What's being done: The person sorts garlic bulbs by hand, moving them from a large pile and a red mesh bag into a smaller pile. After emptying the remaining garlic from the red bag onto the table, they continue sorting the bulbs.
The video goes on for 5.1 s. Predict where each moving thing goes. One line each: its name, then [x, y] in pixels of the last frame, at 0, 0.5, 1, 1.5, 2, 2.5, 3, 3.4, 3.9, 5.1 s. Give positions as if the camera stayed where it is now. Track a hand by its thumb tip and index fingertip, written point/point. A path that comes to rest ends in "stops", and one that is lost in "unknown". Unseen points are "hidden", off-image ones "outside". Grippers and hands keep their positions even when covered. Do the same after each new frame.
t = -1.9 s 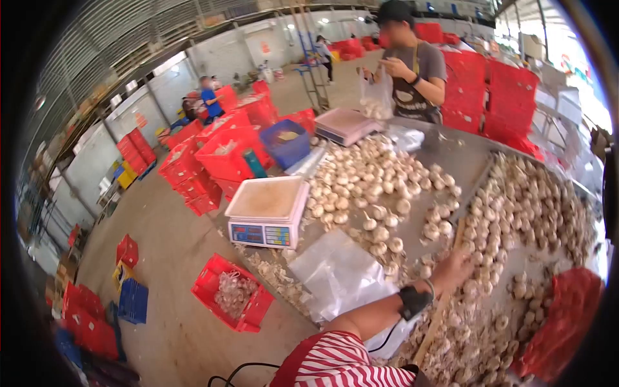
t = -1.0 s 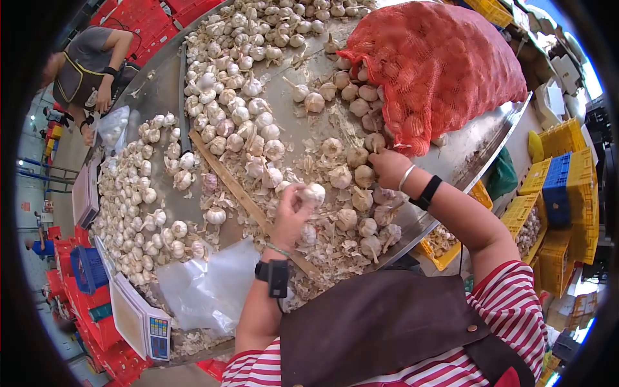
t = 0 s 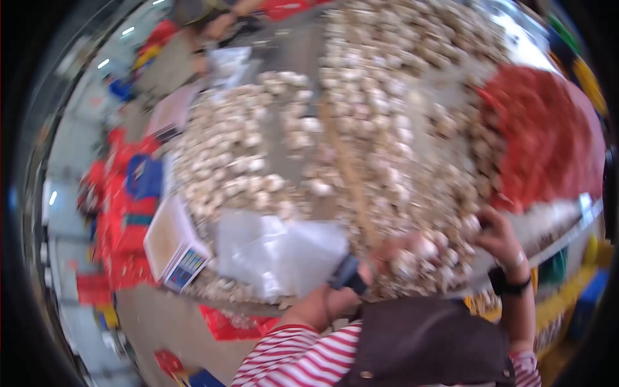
handful of garlic bulbs: [418, 253] [333, 223] hidden hidden hidden hidden hidden hidden hidden hidden
large garlic bulb: [436, 241] [436, 241] [436, 241] [441, 240] [439, 234] [469, 264] [522, 303] hidden hidden hidden
white garlic bulb: hidden hidden [469, 211] [466, 211] [527, 254] hidden hidden hidden hidden hidden
small white garlic bulb: [449, 257] [449, 257] [449, 257] [449, 257] [449, 257] [448, 257] [448, 257] [445, 244] hidden hidden
white garlic bulb: [443, 276] [443, 276] [443, 276] [443, 276] [443, 276] [443, 276] [443, 276] [443, 276] [443, 275] [385, 263]
left hand: [415, 234]/[437, 242] [311, 200]/[348, 197] [377, 211]/[375, 203] [438, 250]/[446, 231] [436, 232]/[444, 222] [466, 284]/[478, 244] [451, 260]/[461, 240] [453, 253]/[456, 245] [439, 279]/[452, 272] [388, 249]/[397, 228]
right hand: [470, 242]/[475, 221] [451, 230]/[448, 215] [467, 237]/[467, 221] [468, 216]/[472, 206] [524, 264]/[529, 245] [515, 296]/[526, 280] [519, 311]/[520, 298] [508, 290]/[511, 277] [484, 249]/[486, 247] [463, 268]/[469, 259]

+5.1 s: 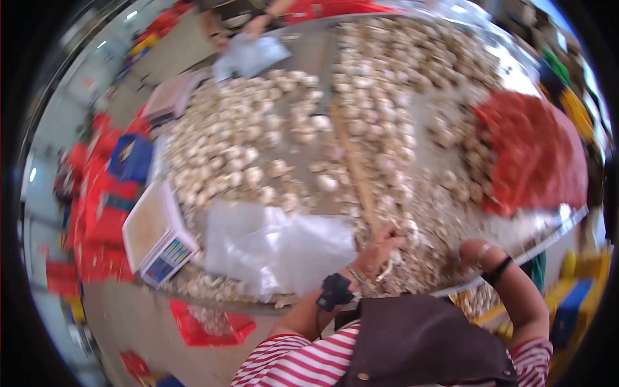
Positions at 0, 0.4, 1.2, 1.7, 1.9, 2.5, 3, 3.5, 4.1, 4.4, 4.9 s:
white garlic bulb: [395, 255] [365, 234] hidden hidden hidden hidden hidden hidden hidden hidden hidden
pale garlic bulb: hidden hidden [520, 270] [499, 314] hidden hidden hidden hidden hidden hidden hidden
handful of garlic bulbs: hidden hidden [405, 241] [416, 238] [398, 178] [393, 189] [403, 245] [353, 184] hidden hidden hidden
left hand: [402, 239]/[406, 221] [366, 230]/[374, 219] [308, 165]/[297, 157] [412, 241]/[413, 226] [403, 187]/[396, 175] [394, 183]/[394, 177] [394, 216]/[415, 232] [329, 169]/[346, 166] [469, 220]/[467, 204] [478, 281]/[483, 264] [480, 280]/[476, 271]
right hand: [458, 266]/[463, 259] [380, 202]/[374, 162] [526, 272]/[521, 263] [512, 311]/[508, 307] [524, 293]/[522, 289] [453, 190]/[453, 172] [442, 186]/[445, 177] [466, 232]/[470, 215] [478, 324]/[483, 318] [463, 356]/[467, 353] [495, 324]/[498, 317]

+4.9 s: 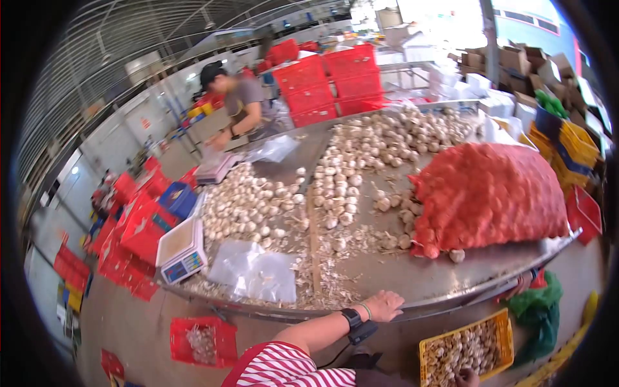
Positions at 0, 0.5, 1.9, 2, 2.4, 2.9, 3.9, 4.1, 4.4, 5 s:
red mesh bag: [488, 196] [488, 196] [488, 196] [488, 196] [488, 196] [486, 206] [456, 196] [442, 189] [423, 198] [422, 195]
left hand: [400, 311]/[397, 303] [399, 314]/[397, 308] [396, 314]/[400, 306] [393, 313]/[398, 307] [385, 329]/[387, 319] [433, 216]/[423, 220] [387, 153]/[388, 154] [369, 141]/[368, 143] [373, 189]/[361, 196] [378, 213]/[388, 224]
right hand: [454, 376]/[461, 370] [437, 375]/[444, 367] [518, 152]/[518, 142] [519, 159]/[514, 150] [513, 153]/[517, 148] [550, 186]/[551, 185] [551, 205]/[542, 218] [529, 207]/[518, 222] [501, 211]/[501, 223] [460, 163]/[454, 178]

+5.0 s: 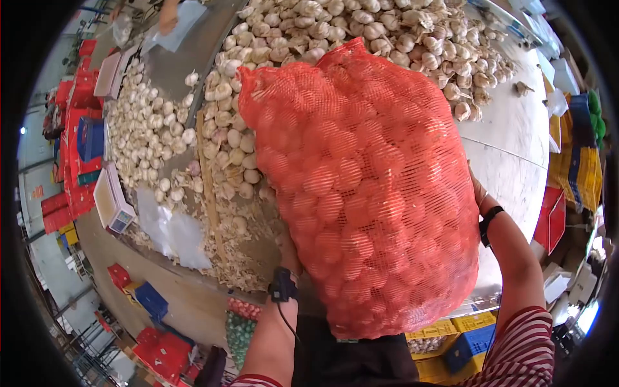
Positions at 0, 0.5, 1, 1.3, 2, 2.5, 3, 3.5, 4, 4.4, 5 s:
red mesh bag: [368, 189] [375, 218] [376, 213] [373, 212] [371, 237] [368, 295] [369, 277] [365, 310] [364, 327] [359, 325] hidden
left hand: [282, 221]/[302, 215] [283, 251]/[304, 237] [276, 249]/[306, 242] [277, 217]/[305, 216] [288, 260]/[313, 252] [274, 329]/[293, 324] [280, 278]/[296, 279] [263, 335]/[288, 329] [273, 343]/[293, 336] [255, 338]/[279, 331] unknown
right hand: [464, 158]/[439, 167] [483, 219]/[452, 220] [479, 212]/[453, 218] [465, 186]/[443, 195] [457, 257]/[441, 247] [457, 312]/[448, 300] [450, 248]/[436, 255] [460, 301]/[448, 297] [450, 317]/[441, 311] [466, 307]/[454, 300] unknown

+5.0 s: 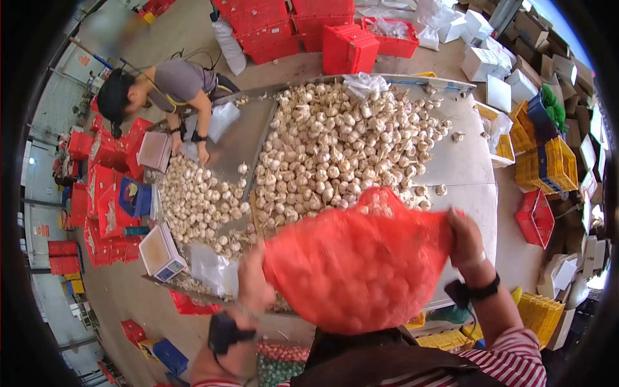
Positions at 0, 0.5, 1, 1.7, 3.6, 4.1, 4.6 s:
red mesh bag: [358, 266] [337, 195] [339, 194] [343, 196] [356, 254] hidden [413, 215]
left hand: [259, 233]/[286, 234] [273, 234]/[273, 243] [270, 233]/[282, 234] [294, 244]/[300, 244] [311, 327]/[311, 326] unknown
right hand: [446, 205]/[442, 218] [413, 232]/[417, 229] [399, 235]/[394, 226] [399, 231]/[393, 222] [424, 301]/[422, 302] unknown

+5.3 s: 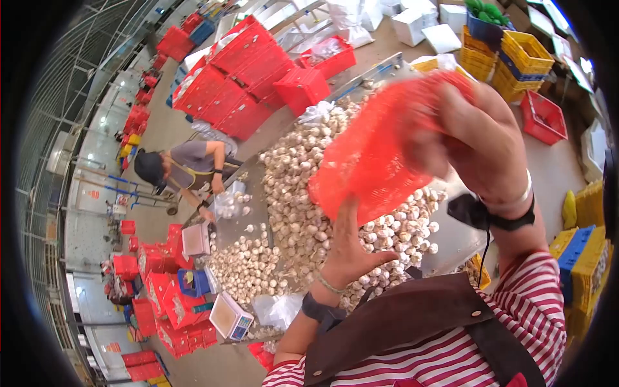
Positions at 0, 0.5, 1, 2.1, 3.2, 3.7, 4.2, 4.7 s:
red mesh bag: [387, 150] [297, 132] [303, 141] [345, 106] [293, 184] [349, 185] [501, 148] [538, 190]
left hand: [397, 257]/[355, 196] [365, 193]/[315, 165] [387, 215]/[322, 173] [392, 156]/[366, 138] [185, 187]/[182, 175] [350, 168]/[337, 151] [371, 174]/[364, 155] [371, 262]/[367, 259]

